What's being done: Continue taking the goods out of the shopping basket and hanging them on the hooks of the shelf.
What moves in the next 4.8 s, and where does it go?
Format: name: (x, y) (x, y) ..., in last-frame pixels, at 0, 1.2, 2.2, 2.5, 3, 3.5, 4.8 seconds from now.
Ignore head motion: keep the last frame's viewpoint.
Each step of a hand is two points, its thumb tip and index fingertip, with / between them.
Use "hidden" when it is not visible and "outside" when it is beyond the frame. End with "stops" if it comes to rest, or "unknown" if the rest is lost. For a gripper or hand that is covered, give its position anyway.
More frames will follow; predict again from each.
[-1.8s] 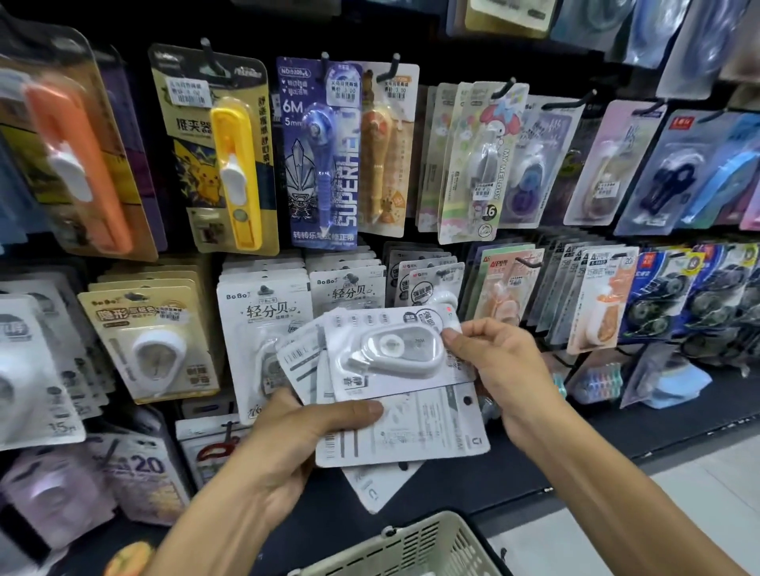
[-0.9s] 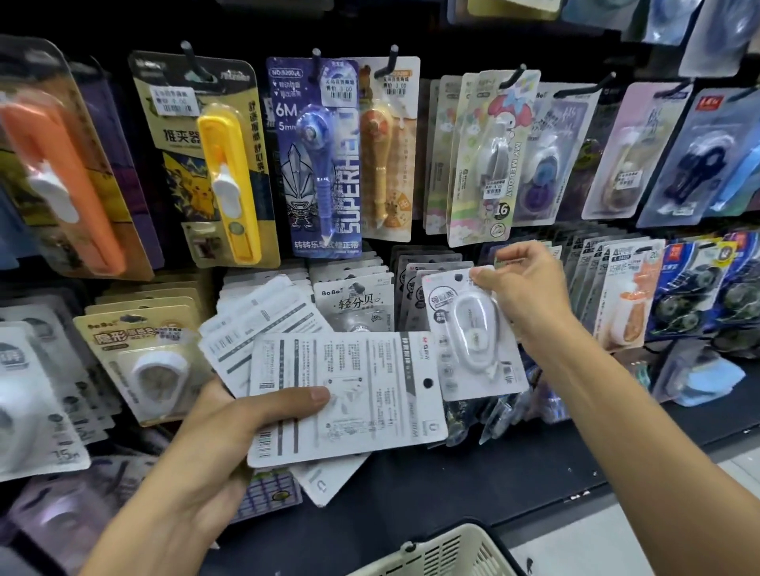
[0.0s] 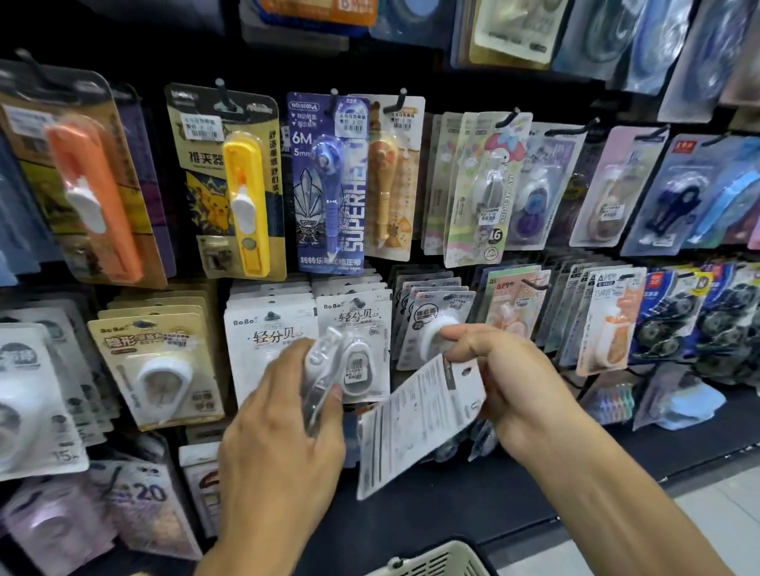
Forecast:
white correction tape pack: (418, 422) (400, 371) (439, 316) (439, 316) (439, 316) (439, 316) hidden
white correction tape pack: (323, 374) (365, 483) (379, 370) (366, 371) (453, 343) (482, 369) hidden
white correction tape pack: (316, 362) (278, 344) (278, 366) (288, 348) (311, 364) (380, 394) (448, 337)
left hand: (343, 392)/(313, 344) (336, 381)/(326, 355) (283, 352)/(284, 345) (349, 389)/(341, 352) (325, 377)/(324, 353) (334, 416)/(386, 353) (346, 395)/(345, 317)
right hand: (448, 358)/(434, 334) (419, 379)/(424, 322) (430, 379)/(428, 386) (420, 372)/(408, 354) (458, 340)/(461, 321) (487, 354)/(481, 342) (449, 357)/(444, 340)

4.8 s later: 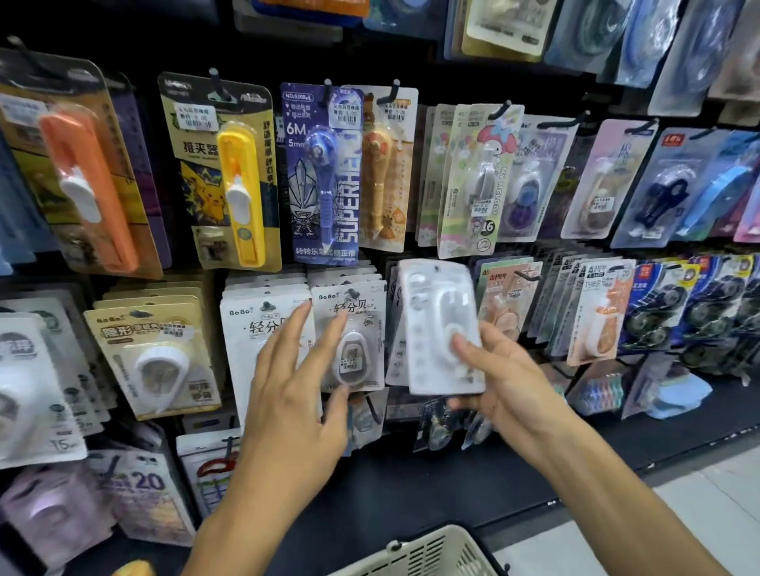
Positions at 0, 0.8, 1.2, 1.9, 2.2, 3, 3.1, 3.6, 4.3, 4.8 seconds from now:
white correction tape pack: (442, 329) (419, 308) (408, 281) stops
left hand: (340, 383)/(339, 307) (331, 403)/(314, 337) (317, 421)/(322, 385) outside outside outside outside outside outside outside
right hand: (441, 345)/(437, 329) (419, 308)/(437, 327) (433, 412)/(432, 416) outside outside outside outside outside outside outside

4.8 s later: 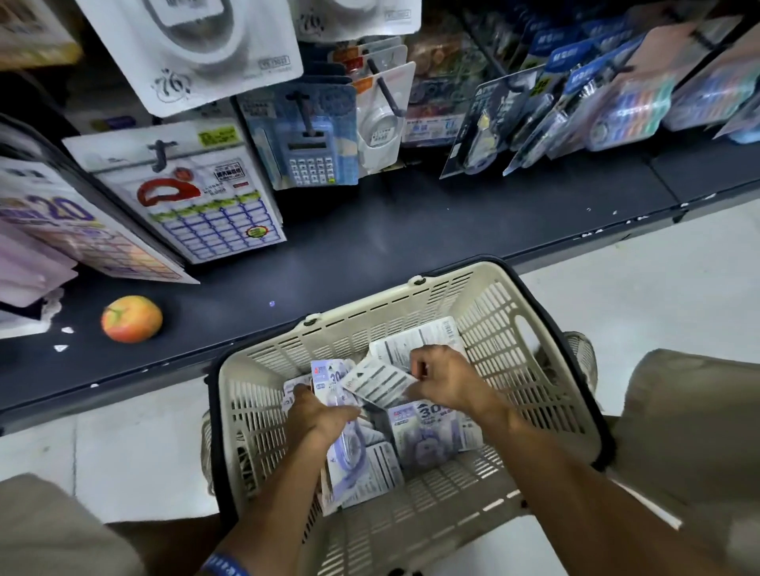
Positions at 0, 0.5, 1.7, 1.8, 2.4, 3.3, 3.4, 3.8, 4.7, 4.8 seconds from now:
purple 30m correction tape pack: (425, 433) (425, 433) (425, 433) (443, 500) (518, 358) outside outside hidden hidden hidden
light blue PET correction tape pack: hidden (385, 406) (375, 449) (383, 461) (411, 434) hidden hidden hidden outside outside
green correction tape pack: (380, 380) (368, 421) (346, 462) (363, 417) (389, 373) hidden hidden hidden hidden hidden
purple 30m correction tape pack: (341, 428) (343, 437) (330, 514) (337, 521) (348, 461) hidden hidden (672, 2) hidden hidden
pink correction tape pack: hidden hidden (349, 389) (356, 394) (388, 323) hidden hidden hidden hidden hidden
left hand: (361, 404)/(322, 397) (368, 374)/(376, 384) (390, 442)/(353, 394) (395, 459)/(356, 400) (420, 415)/(395, 348) unknown
right hand: (409, 395)/(421, 383) (385, 402)/(386, 394) (478, 449)/(434, 421) (482, 480)/(436, 452) (476, 306)/(463, 312) outside outside unknown

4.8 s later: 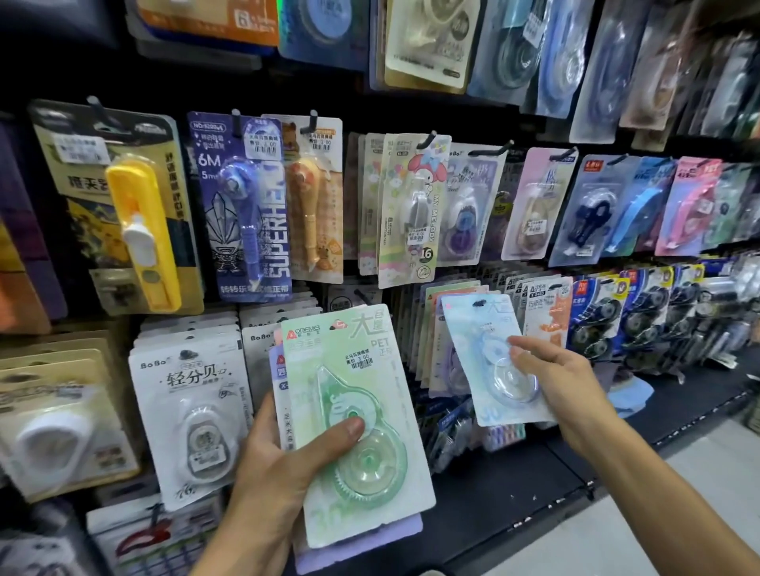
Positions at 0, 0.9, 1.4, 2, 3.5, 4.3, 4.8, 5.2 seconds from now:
light blue PET correction tape pack: (499, 359) (448, 347) (448, 347) hidden hidden hidden hidden hidden
green correction tape pack: (356, 422) (503, 361) (472, 360) (472, 360) hidden hidden hidden hidden
purple 30m correction tape pack: (356, 544) (337, 439) (343, 418) (505, 362) (440, 331) (440, 331) hidden hidden
pink correction tape pack: hidden (322, 317) (337, 319) (329, 395) (517, 359) (457, 330) stops
left hand: (372, 468)/(342, 387) (350, 427)/(334, 388) (379, 434)/(352, 394) (344, 416)/(331, 385) (360, 447)/(352, 411) (349, 519)/(350, 495) outside outside
right hand: (507, 348)/(504, 337) (512, 364)/(511, 345) (378, 449)/(411, 407) (525, 373)/(520, 362) (532, 372)/(524, 354) (458, 441)/(453, 428) outside outside

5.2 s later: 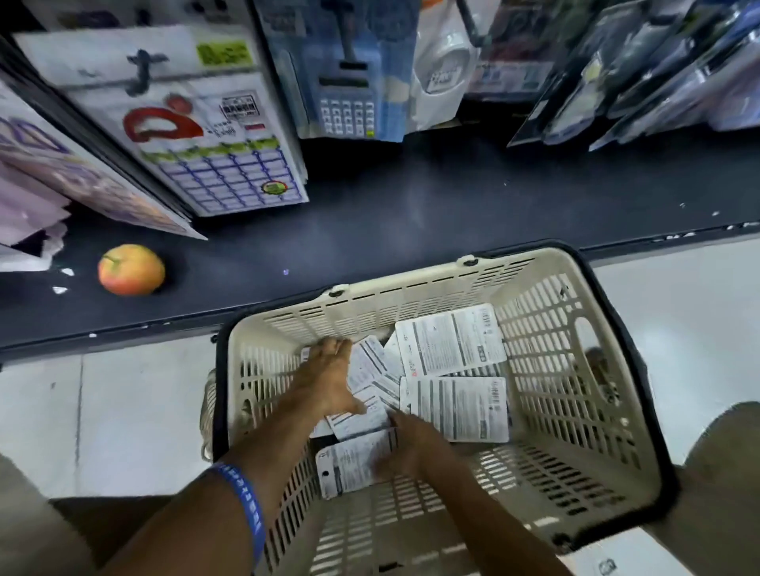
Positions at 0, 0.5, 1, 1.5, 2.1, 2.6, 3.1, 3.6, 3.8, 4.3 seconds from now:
light blue 30m correction tape pack: (449, 341) (449, 341) (449, 341) (449, 341) (445, 337) (440, 337) (428, 328) (662, 189) hidden hidden
white correction tape pack: (356, 463) (372, 450) (412, 404) (398, 419) (378, 426) (410, 423) (417, 444) (492, 511) hidden hidden
white correction tape pack: (366, 362) (360, 363) (383, 361) (381, 373) (396, 379) (403, 376) (413, 391) (486, 322) hidden hidden
white correction tape pack: hidden (318, 431) (345, 468) (359, 474) (361, 469) (356, 461) (358, 466) (331, 428) hidden hidden
white correction tape pack: (362, 413) (356, 408) (351, 420) (360, 438) hidden hidden hidden hidden (519, 301) hidden
left hand: (365, 407)/(345, 337) (377, 366)/(351, 354) (358, 419)/(357, 384) (357, 407)/(365, 397) (374, 400)/(355, 382) (396, 418)/(390, 356) (396, 416)/(395, 403) (436, 343)/(426, 324) outside unknown
right hand: (373, 473)/(377, 426) (391, 443)/(393, 422) (426, 406)/(423, 395) (414, 422)/(406, 404) (438, 381)/(433, 347) (470, 368)/(449, 328) (471, 322)/(460, 306) (756, 93)/(727, 124) unknown

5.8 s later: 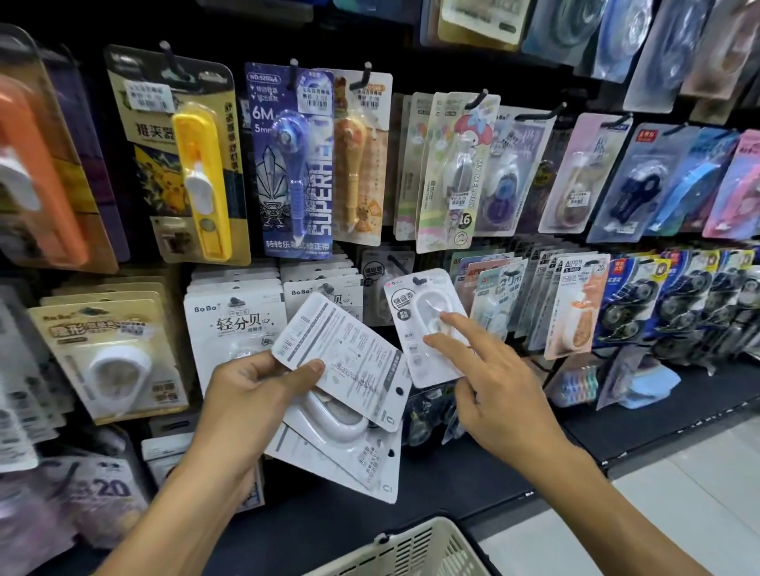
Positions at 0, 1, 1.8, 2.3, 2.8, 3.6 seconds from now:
white correction tape pack: (430, 327) (392, 306) (392, 306) hidden hidden hidden
white correction tape pack: (344, 359) (417, 368) (430, 324) (404, 298) (404, 298) hidden
white correction tape pack: (344, 466) hidden (347, 432) (375, 397) (422, 346) (409, 299)
white correction tape pack: (332, 428) (363, 373) (330, 376) (340, 363) (364, 363) (314, 331)
left hand: (323, 365)/(323, 347) (376, 417)/(386, 412) (316, 344)/(306, 338) (307, 351)/(292, 331) (336, 369)/(343, 363) (293, 338)/(285, 320)
right hand: (467, 380)/(429, 337) (421, 349)/(397, 365) (447, 334)/(477, 321) (349, 431)/(347, 373) (409, 362)/(402, 338) (405, 351)/(429, 324)

